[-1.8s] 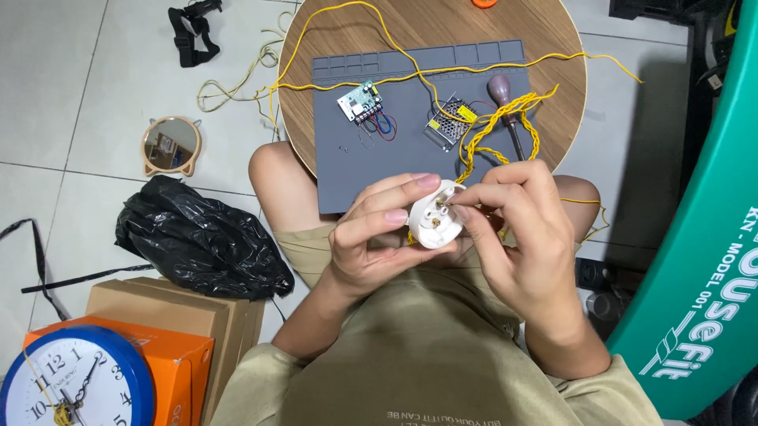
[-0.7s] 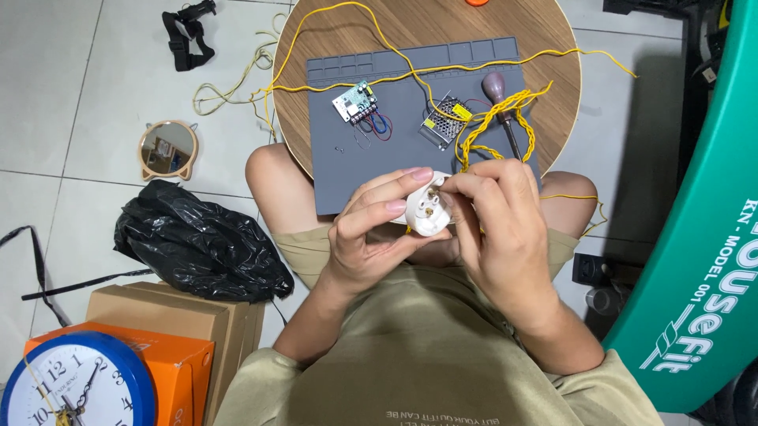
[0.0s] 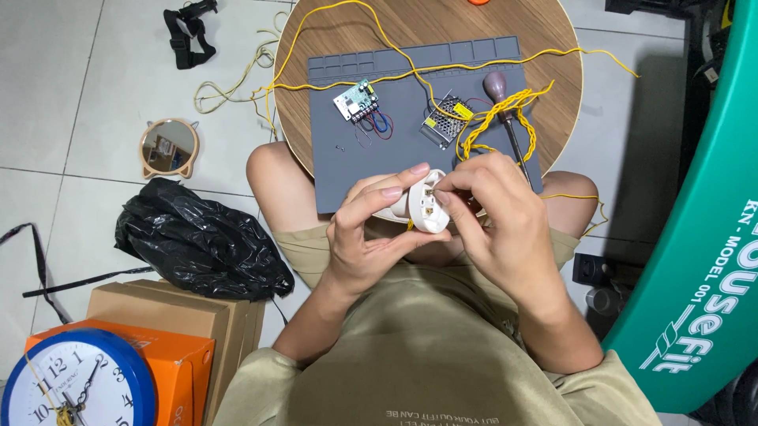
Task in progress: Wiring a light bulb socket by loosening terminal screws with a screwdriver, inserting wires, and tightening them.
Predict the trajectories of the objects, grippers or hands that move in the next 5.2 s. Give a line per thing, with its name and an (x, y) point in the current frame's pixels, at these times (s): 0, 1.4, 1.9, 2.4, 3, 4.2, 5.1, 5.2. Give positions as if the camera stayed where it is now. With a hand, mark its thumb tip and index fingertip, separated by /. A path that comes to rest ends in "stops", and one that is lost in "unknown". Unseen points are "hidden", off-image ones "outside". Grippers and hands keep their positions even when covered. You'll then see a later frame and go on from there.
white light bulb socket: (425, 202) (437, 202) (431, 199) (431, 217) (427, 207) (424, 212) (404, 162) (402, 162)
single yellow wire: (568, 196) (584, 204) (568, 202) (569, 204) (570, 204) (560, 199) (424, 175) (455, 213)
left hand: (444, 235)/(391, 194) (445, 222)/(427, 186) (442, 221)/(419, 187) (447, 238)/(422, 209) (442, 228)/(412, 197) (438, 237)/(407, 192) (409, 180)/(400, 158) (406, 182)/(400, 160)
right hand: (443, 199)/(444, 189) (442, 185)/(444, 183) (442, 183)/(442, 180) (447, 195)/(447, 195) (447, 196)/(444, 187) (443, 198)/(440, 195) (431, 176)/(419, 160) (455, 166)/(447, 160)

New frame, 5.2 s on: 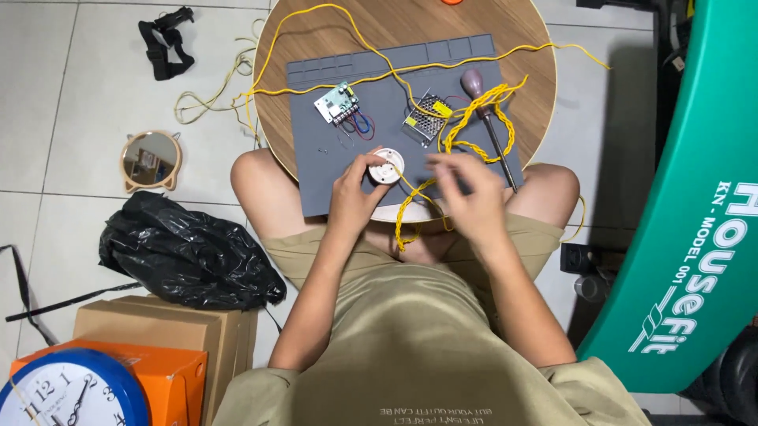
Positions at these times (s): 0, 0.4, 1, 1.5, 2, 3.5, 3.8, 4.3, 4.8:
purple-handled screwdriver: (484, 114) (489, 118) (488, 115) (508, 188) (602, 187) (566, 167) (565, 167) (540, 159) (453, 126)
small terminal screw: (324, 151) (324, 151) hidden hidden (417, 194) (417, 196) (417, 197) (412, 178) hidden
left hand: (390, 185)/(383, 164) (389, 186)/(385, 162) (327, 159)/(323, 146) (325, 156)/(322, 150) (410, 213)/(413, 197) (418, 201)/(418, 183) (421, 204)/(418, 181) (413, 183)/(414, 163) (376, 172)/(392, 134)
right hand: (436, 167)/(429, 162) (490, 143)/(501, 129) (495, 134)/(498, 127) (519, 205)/(509, 202) (567, 191)/(588, 176) (532, 170)/(554, 163) (536, 169)/(553, 164) (510, 156)/(534, 151) (433, 128)/(450, 125)

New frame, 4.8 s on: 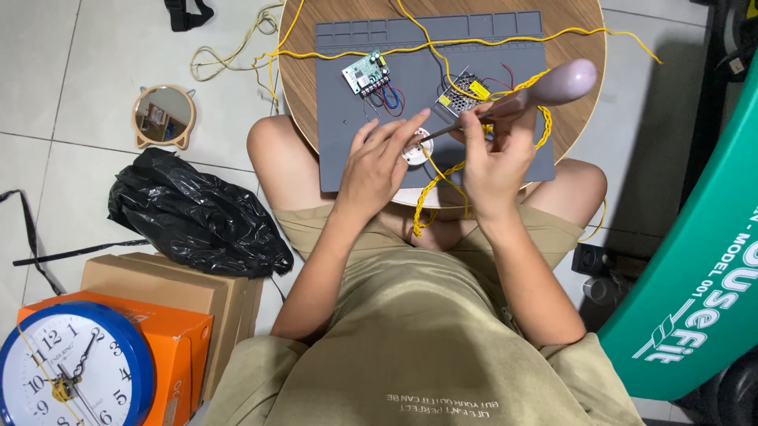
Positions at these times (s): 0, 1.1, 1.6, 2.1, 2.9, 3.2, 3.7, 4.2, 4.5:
purple-handled screwdriver: (503, 108) (483, 116) (473, 119) (466, 105) (455, 99) stops
left hand: (400, 150)/(422, 111) (407, 149)/(419, 136) (414, 142)/(422, 137) (418, 144)/(427, 138) (415, 142)/(420, 139) stops
right hand: (469, 109)/(488, 106) (452, 120)/(469, 119) (447, 123)/(458, 121) (445, 119)/(525, 72) (429, 131)/(496, 55) (446, 101)/(485, 53) (451, 84)/(457, 51) (447, 85)/(456, 43) (449, 92)/(459, 47)

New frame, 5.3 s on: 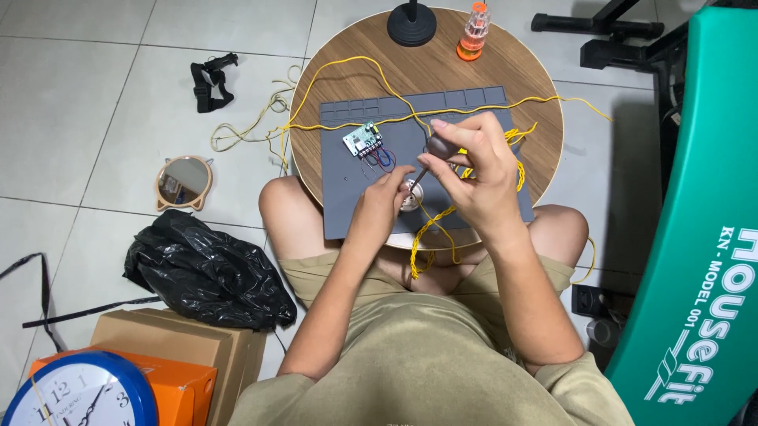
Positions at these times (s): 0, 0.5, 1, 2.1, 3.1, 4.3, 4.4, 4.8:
purple-handled screwdriver: (432, 154) (437, 161) (485, 158) (492, 169) (487, 172) (482, 164) stops
left hand: (405, 194)/(414, 171) (406, 198)/(407, 180) (405, 200)/(408, 182) (412, 204)/(410, 186) (410, 202)/(406, 197) (400, 203)/(413, 189) (410, 202)/(414, 191) (413, 202)/(415, 195)
right hand: (425, 149)/(436, 117) (429, 172)/(455, 127) (492, 160)/(554, 123) (497, 169)/(564, 137) (495, 169)/(561, 138) (481, 161)/(545, 134) (479, 162)/(541, 134) (472, 163)/(529, 136)

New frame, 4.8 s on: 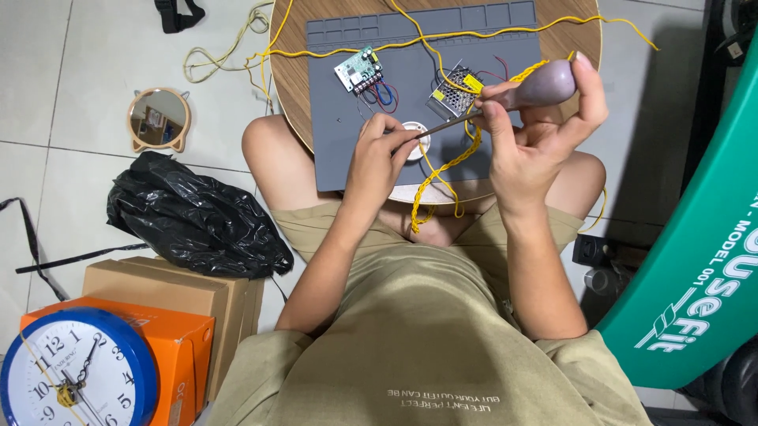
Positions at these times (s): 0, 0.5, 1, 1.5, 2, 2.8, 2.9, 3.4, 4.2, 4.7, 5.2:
purple-handled screwdriver: (497, 103) (497, 104) (505, 105) (569, 109) (565, 115) (551, 121) (552, 122) (556, 122) (549, 117) (536, 112) (515, 109)
left hand: (415, 144)/(418, 136) (414, 145)/(414, 129) (411, 142)/(415, 129) (397, 138)/(400, 129) (412, 146)/(401, 112) (418, 149)/(417, 118) (419, 150)/(417, 119) (416, 149)/(412, 118) (419, 149)/(417, 122) (419, 147)/(418, 119) (421, 150)/(421, 115)
right hand: (490, 101)/(574, 67) (490, 103)/(572, 70) (503, 103)/(590, 68) (559, 101)/(675, 80) (589, 98)/(700, 89) (569, 104)/(684, 93) (569, 106)/(686, 96) (577, 104)/(688, 97) (559, 98)/(678, 84) (542, 102)/(664, 77) (521, 112)/(629, 82)

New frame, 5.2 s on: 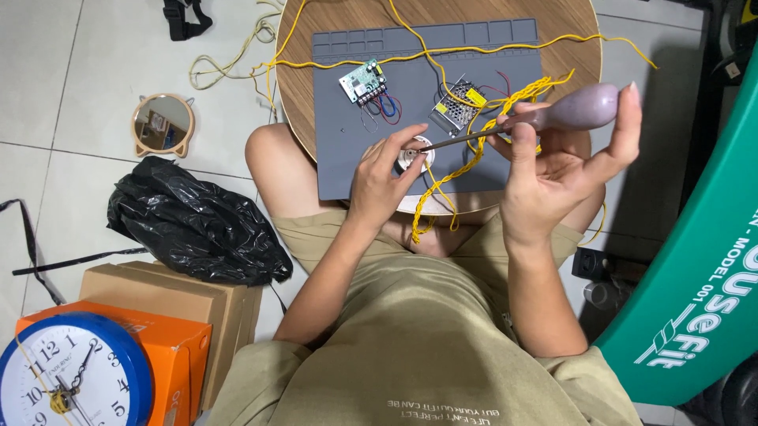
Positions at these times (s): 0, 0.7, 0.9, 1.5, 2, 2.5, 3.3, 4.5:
white light bulb socket: (416, 154) (417, 151) (417, 150) (418, 150) (419, 148) (419, 145) (422, 145) (424, 141)
purple-handled screwdriver: (515, 123) (500, 124) (498, 124) (480, 130) (475, 129) (454, 107) (438, 89) (454, 95)
left hand: (421, 160)/(422, 126) (394, 164)/(415, 120) (396, 164)/(411, 121) (398, 163)/(416, 121) (402, 163)/(417, 119) (424, 153)/(421, 134) (420, 143)/(419, 139) (421, 143)/(423, 136)
right hand: (521, 126)/(626, 101) (496, 129)/(577, 99) (491, 128)/(571, 100) (476, 135)/(554, 110) (474, 134)/(543, 105) (447, 115)/(497, 71) (431, 80)/(439, 32) (452, 71)/(460, 39)

